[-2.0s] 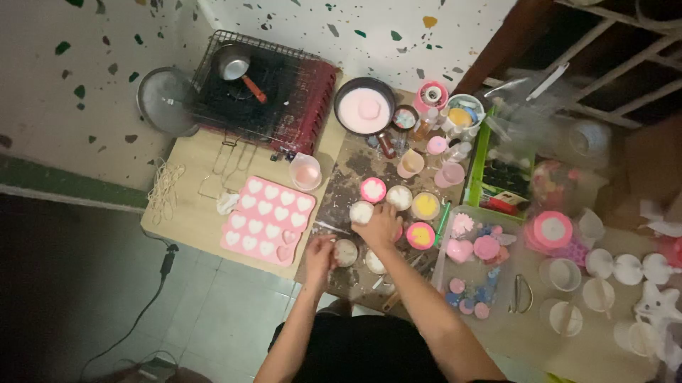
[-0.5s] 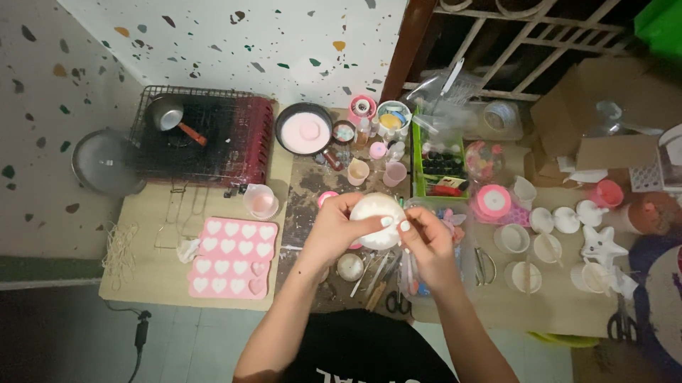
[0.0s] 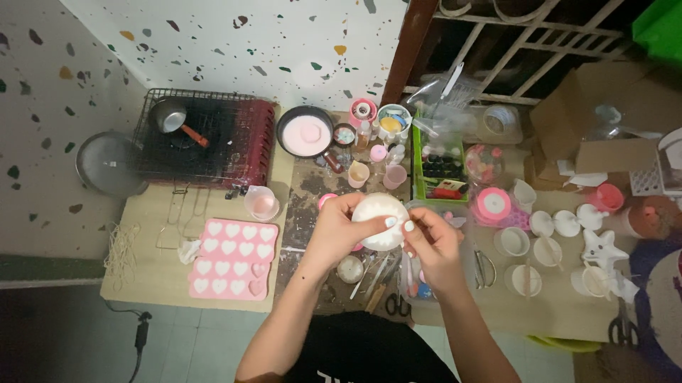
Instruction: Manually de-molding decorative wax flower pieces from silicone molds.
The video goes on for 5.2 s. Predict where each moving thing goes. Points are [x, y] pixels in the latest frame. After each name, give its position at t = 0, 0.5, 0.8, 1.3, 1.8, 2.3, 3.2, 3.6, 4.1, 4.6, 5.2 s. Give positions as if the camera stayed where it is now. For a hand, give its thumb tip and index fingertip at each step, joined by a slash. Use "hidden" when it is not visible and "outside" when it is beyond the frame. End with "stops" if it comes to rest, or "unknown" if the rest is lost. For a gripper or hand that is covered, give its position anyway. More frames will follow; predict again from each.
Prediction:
translucent round silicone mold: [380, 221] [383, 233] [382, 231] [383, 222] [386, 225] [388, 230] [391, 236] stops
white wax daisy with yellow center: [380, 220] [383, 231] [382, 230] [383, 221] [386, 225] [389, 229] [391, 235] stops
left hand: [389, 223]/[383, 213] [391, 234]/[388, 221] [390, 234]/[386, 225] [390, 221]/[388, 209] [394, 229]/[393, 214] [392, 235]/[393, 222] [396, 245]/[400, 230] [391, 249]/[401, 234] [398, 241]/[402, 228] [396, 241]/[403, 227] [397, 250]/[402, 233]
right hand: [408, 224]/[402, 222] [403, 223]/[401, 220] [403, 216]/[400, 219] [405, 213]/[403, 213] [414, 208]/[401, 206] [407, 215]/[403, 220] [411, 220]/[407, 222] [423, 216]/[407, 210] [411, 224]/[411, 220] [423, 221]/[409, 213] [422, 224]/[415, 220]

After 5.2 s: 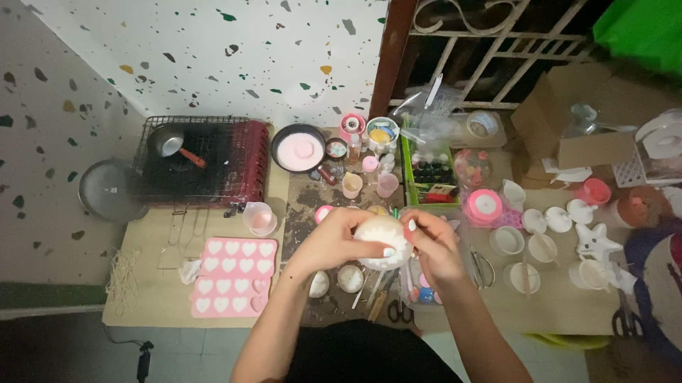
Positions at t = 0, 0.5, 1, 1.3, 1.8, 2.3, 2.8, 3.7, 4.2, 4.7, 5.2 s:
translucent round silicone mold: [383, 244] [382, 240] [390, 210] [387, 214] [378, 234] [376, 223] [371, 220] [347, 233] [354, 230] [357, 241] [360, 258]
white wax daisy with yellow center: [384, 243] [385, 240] [394, 213] [394, 218] [388, 239] [387, 231] [416, 213] [411, 224] [407, 235] [377, 263] [385, 264]
left hand: [385, 253]/[390, 237] [383, 251]/[390, 235] [381, 224]/[388, 214] [377, 230]/[384, 219] [368, 248]/[377, 242] [364, 238]/[373, 233] [356, 231]/[361, 226] [331, 221]/[341, 218] [340, 217]/[346, 220] [350, 223]/[357, 232] [355, 234]/[364, 245]
right hand: [410, 229]/[403, 226] [413, 216]/[395, 217] [381, 237]/[409, 207] [380, 238]/[408, 200] [378, 253]/[394, 217] [379, 244]/[395, 212] [436, 216]/[425, 194] [432, 217]/[400, 199] [424, 221]/[407, 208] [363, 241]/[362, 244] [365, 238]/[365, 248]

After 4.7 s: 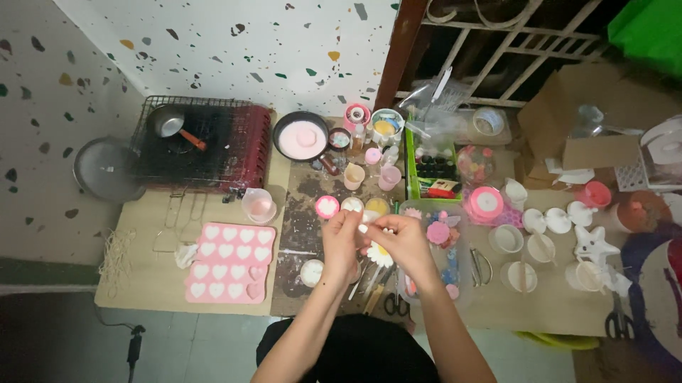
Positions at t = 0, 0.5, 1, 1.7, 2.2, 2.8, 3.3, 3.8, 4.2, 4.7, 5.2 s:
translucent round silicone mold: [362, 230] [363, 247] [362, 252] [354, 257] [317, 254] [283, 264] [300, 246] [298, 229] stops
white wax daisy with yellow center: [382, 252] [389, 254] [392, 258] [384, 262] [351, 199] [321, 147] [386, 199] [406, 215] [424, 262] [420, 270] [415, 280]
left hand: [356, 211]/[362, 221] [359, 223]/[368, 234] [363, 226]/[369, 234] [353, 233]/[360, 241] [299, 248]/[308, 248] [269, 271]/[281, 272] [292, 249]/[292, 256] [309, 239]/[306, 237] [289, 242]/[290, 244] [293, 247]/[295, 248] [288, 257]/[293, 263]
right hand: [368, 230]/[367, 233] [369, 227]/[369, 238] [376, 234]/[369, 240] [365, 242]/[362, 251] [348, 185]/[344, 194] [326, 137]/[322, 144] [403, 198]/[397, 192] [422, 220]/[420, 213] [436, 265]/[435, 258] [388, 254]/[390, 249] [342, 256]/[356, 231]

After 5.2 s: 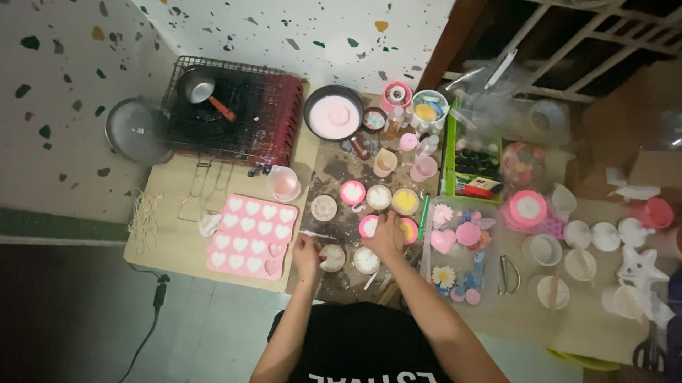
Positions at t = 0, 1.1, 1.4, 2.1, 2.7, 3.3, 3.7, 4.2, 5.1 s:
pink round silicone mold: [353, 191] [359, 179] [344, 222] [380, 234] [390, 237] [392, 239] [399, 250] [399, 245] [407, 241]
white wax daisy with yellow center: [353, 191] [360, 177] [344, 221] [380, 233] [390, 234] [393, 236] [399, 248] [399, 244] [406, 241]
left hand: [309, 235]/[314, 241] [267, 246]/[275, 246] [326, 215]/[340, 218] [382, 242]/[382, 227] [397, 244]/[400, 234] [395, 249]/[401, 236] [402, 261]/[410, 245] [403, 259]/[409, 242] [412, 249]/[417, 239]
right hand: [364, 240]/[382, 216] [361, 182]/[369, 169] [355, 240]/[344, 195] [400, 242]/[402, 242] [413, 253]/[411, 251] [414, 260]/[409, 251] [419, 261]/[412, 253] [421, 261]/[412, 250] [439, 242]/[420, 234]

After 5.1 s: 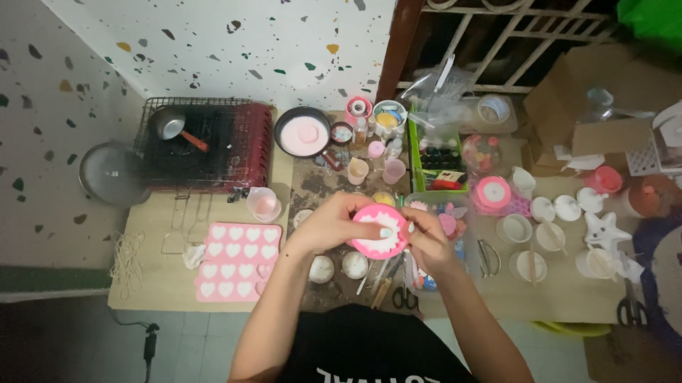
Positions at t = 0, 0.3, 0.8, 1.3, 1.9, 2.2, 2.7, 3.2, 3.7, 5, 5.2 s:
pink round silicone mold: [379, 231] [379, 227] [381, 235] [381, 208] [383, 212] [383, 211] [384, 208] [384, 209] [384, 203] stops
white wax daisy with yellow center: [379, 231] [379, 227] [381, 235] [381, 208] [383, 212] [383, 211] [384, 208] [383, 209] [384, 202] stops
left hand: [382, 232]/[386, 224] [384, 227]/[385, 219] [381, 240]/[385, 231] [387, 214]/[383, 200] [389, 217]/[389, 201] [386, 215]/[388, 200] [386, 210]/[385, 197] [386, 208]/[390, 196] [386, 200]/[385, 192] [387, 197]/[386, 187] [387, 196]/[392, 190]
right hand: [406, 226]/[391, 223] [402, 233]/[395, 228] [408, 229]/[395, 226] [427, 204]/[406, 209] [409, 211]/[403, 206] [415, 207]/[400, 200] [401, 215]/[399, 214] [408, 211]/[397, 210] [396, 214]/[394, 212] [400, 209]/[397, 207] [404, 212]/[397, 209]

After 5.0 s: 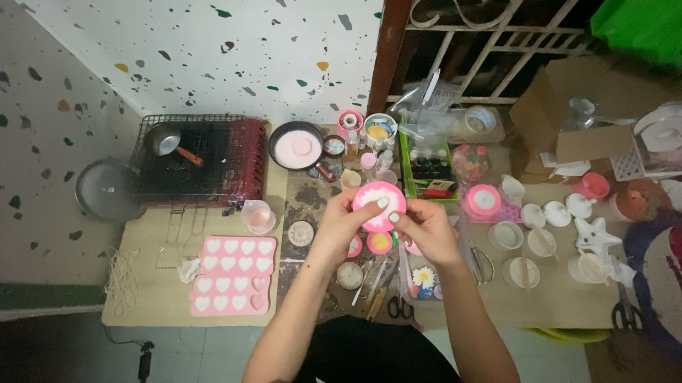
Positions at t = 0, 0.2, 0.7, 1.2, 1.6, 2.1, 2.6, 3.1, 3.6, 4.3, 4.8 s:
pink round silicone mold: [378, 206] [378, 207] [376, 207] [375, 208] [377, 211] [390, 198] [390, 212] [385, 211] [383, 196] [383, 195] [327, 184]
white wax daisy with yellow center: [378, 205] [378, 206] [375, 207] [375, 208] [377, 211] [390, 197] [390, 213] [385, 211] [385, 201] [391, 202] [425, 179]
left hand: [380, 204]/[380, 194] [381, 203]/[386, 197] [376, 203]/[378, 199] [372, 200]/[379, 201] [372, 203]/[379, 205] [368, 197]/[374, 196] [365, 203]/[379, 200] [361, 201]/[374, 200] [367, 198]/[369, 193] [371, 202]/[376, 194] [327, 189]/[325, 184]
right hand: [394, 216]/[391, 214] [398, 218]/[392, 216] [386, 225]/[385, 220] [388, 229]/[383, 218] [390, 233]/[385, 221] [400, 217]/[394, 202] [416, 197]/[396, 194] [410, 200]/[393, 197] [380, 214]/[401, 191] [377, 214]/[397, 182] [434, 181]/[432, 165]

